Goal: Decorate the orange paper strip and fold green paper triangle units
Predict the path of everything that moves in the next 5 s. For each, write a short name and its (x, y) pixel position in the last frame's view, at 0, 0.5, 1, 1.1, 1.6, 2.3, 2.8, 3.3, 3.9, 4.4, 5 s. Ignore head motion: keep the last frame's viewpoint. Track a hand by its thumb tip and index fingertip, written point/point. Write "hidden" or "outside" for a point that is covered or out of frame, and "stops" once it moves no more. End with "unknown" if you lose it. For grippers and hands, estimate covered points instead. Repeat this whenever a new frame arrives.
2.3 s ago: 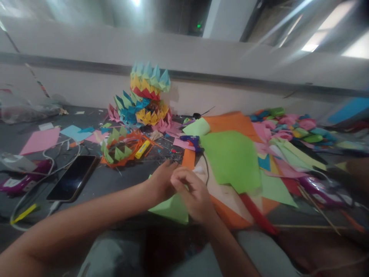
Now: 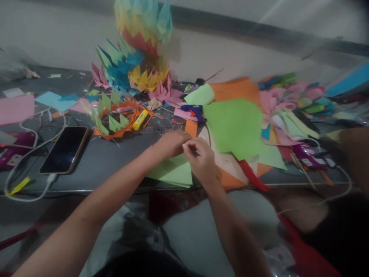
small light green paper stack: (172, 171) (172, 171) (172, 171) (172, 171) (172, 167) (170, 176) (171, 190) (181, 186) (177, 195) (205, 170) (181, 187)
left hand: (187, 146)/(189, 146) (204, 172)/(212, 169) (138, 82)/(149, 83) (142, 85)/(152, 86) (164, 167)/(169, 154) (158, 158)/(157, 159) (159, 179)/(164, 183) (122, 144)/(127, 143) (173, 175)/(175, 180) (136, 149)/(136, 151) (177, 170)/(176, 169)
right hand: (186, 145)/(185, 149) (201, 139)/(200, 143) (214, 134)/(210, 141) (215, 134)/(212, 142) (298, 194)/(309, 199) (218, 171)/(215, 167) (172, 181)/(179, 190) (193, 174)/(188, 183) (179, 173)/(182, 185) (236, 149)/(228, 159) (190, 170)/(189, 181)

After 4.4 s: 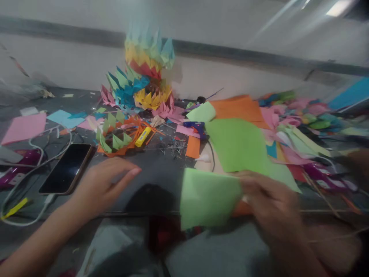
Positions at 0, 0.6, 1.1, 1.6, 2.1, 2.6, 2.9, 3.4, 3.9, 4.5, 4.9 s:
small light green paper stack: (209, 199) (183, 220) (147, 194) (150, 197) (163, 189) (163, 193) (166, 191) (165, 196) stops
clear plastic ruler: hidden hidden hidden hidden hidden hidden hidden (155, 140) (161, 176) stops
left hand: (136, 173)/(136, 174) (178, 198)/(177, 196) (123, 162)/(126, 161) (138, 180)/(139, 169) (155, 190)/(150, 170) (154, 193)/(154, 182) (164, 188)/(163, 170) (165, 197)/(167, 177) (157, 193)/(164, 183) (159, 195)/(166, 182) (158, 192)/(167, 183)
right hand: (241, 176)/(233, 186) (192, 199)/(192, 210) (214, 203)/(206, 207) (200, 199)/(197, 196) unknown

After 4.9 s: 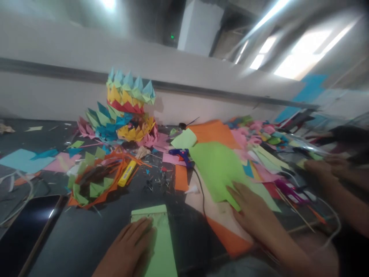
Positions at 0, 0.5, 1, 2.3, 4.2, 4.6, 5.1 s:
large bright green paper sheet: (219, 171) (221, 161) (278, 162) (227, 168) stops
torn beige paper scrap: hidden hidden hidden hidden (199, 146) (209, 139) (232, 150)
left hand: (146, 245)/(156, 231) (147, 248)/(156, 230) (146, 250)/(154, 232) (142, 249)/(150, 231) (140, 246)/(145, 232) unknown
right hand: (235, 203)/(227, 187) (247, 186)/(236, 175) (338, 180)/(331, 177) (173, 245)/(161, 242) (208, 153)/(205, 151) (216, 148)/(215, 147) (228, 150)/(233, 143)

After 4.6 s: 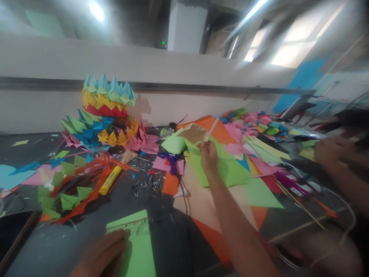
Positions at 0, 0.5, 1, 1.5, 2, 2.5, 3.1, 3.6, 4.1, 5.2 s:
torn beige paper scrap: (195, 135) (219, 144) (206, 139) (203, 141) (183, 145) (186, 182) (170, 184) (170, 184) (161, 177) (139, 117)
translucent hot glue stick: (212, 129) (208, 133) (204, 137) (199, 139) (168, 173) (155, 205) (150, 221) (149, 217) (153, 218) (204, 159)
right hand: (203, 144)/(203, 143) (215, 145)/(220, 136) (198, 151)/(203, 140) (193, 152)/(201, 136) (167, 192)/(179, 154) (151, 249)/(156, 207) (149, 261)/(163, 205) (150, 262)/(165, 208) (139, 263)/(144, 258) (214, 175)/(214, 171)

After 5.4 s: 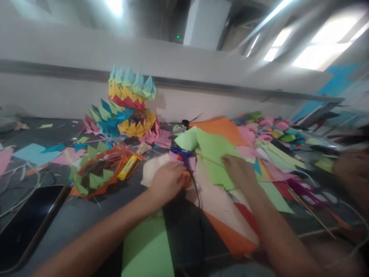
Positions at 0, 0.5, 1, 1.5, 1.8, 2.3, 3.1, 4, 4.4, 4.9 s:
torn beige paper scrap: (156, 168) (151, 180) stops
translucent hot glue stick: (211, 159) (204, 158) (203, 158) (202, 157) (202, 156) (202, 155) (200, 154) (195, 154) (196, 154) hidden
left hand: (180, 172)/(186, 170) (191, 181)/(189, 170) (190, 181)/(189, 171) (189, 180)/(189, 172) (189, 181)/(188, 175) (192, 184)/(188, 176) (190, 187)/(188, 176) (192, 188)/(187, 178) (191, 189)/(186, 181) (189, 180)/(188, 175)
right hand: (226, 162)/(222, 161) (215, 159)/(212, 159) (214, 159)/(212, 158) (213, 155)/(210, 156) (212, 156)/(209, 156) (212, 153)/(208, 154) (208, 156)/(204, 156) (205, 152)/(200, 154) (204, 155)/(200, 147) (195, 154)/(191, 152)

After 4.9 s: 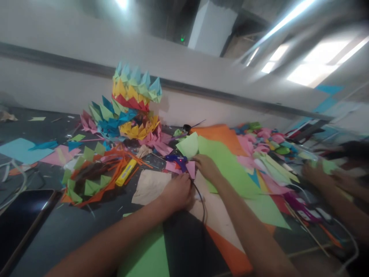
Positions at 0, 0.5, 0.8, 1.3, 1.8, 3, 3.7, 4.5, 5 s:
translucent hot glue stick: hidden hidden hidden hidden hidden (212, 173) (208, 163) hidden hidden
blue hot glue gun: (179, 162) (179, 162) (178, 163) (177, 163) (176, 163) (189, 164) (191, 164) (181, 161) (199, 157)
left hand: (191, 190)/(189, 184) (192, 191)/(192, 179) (192, 194)/(193, 179) (192, 195)/(193, 179) (189, 192)/(192, 184) (195, 183)/(194, 177) (195, 185)/(196, 181) (187, 178)/(188, 180) (152, 159)/(156, 161)
right hand: (196, 162)/(191, 159) (194, 159)/(189, 161) (189, 159)/(186, 160) (188, 159)/(184, 160) (182, 167)/(185, 169) (221, 181)/(211, 178) (213, 166)/(206, 159) (185, 173)/(184, 171) (201, 165)/(196, 170)

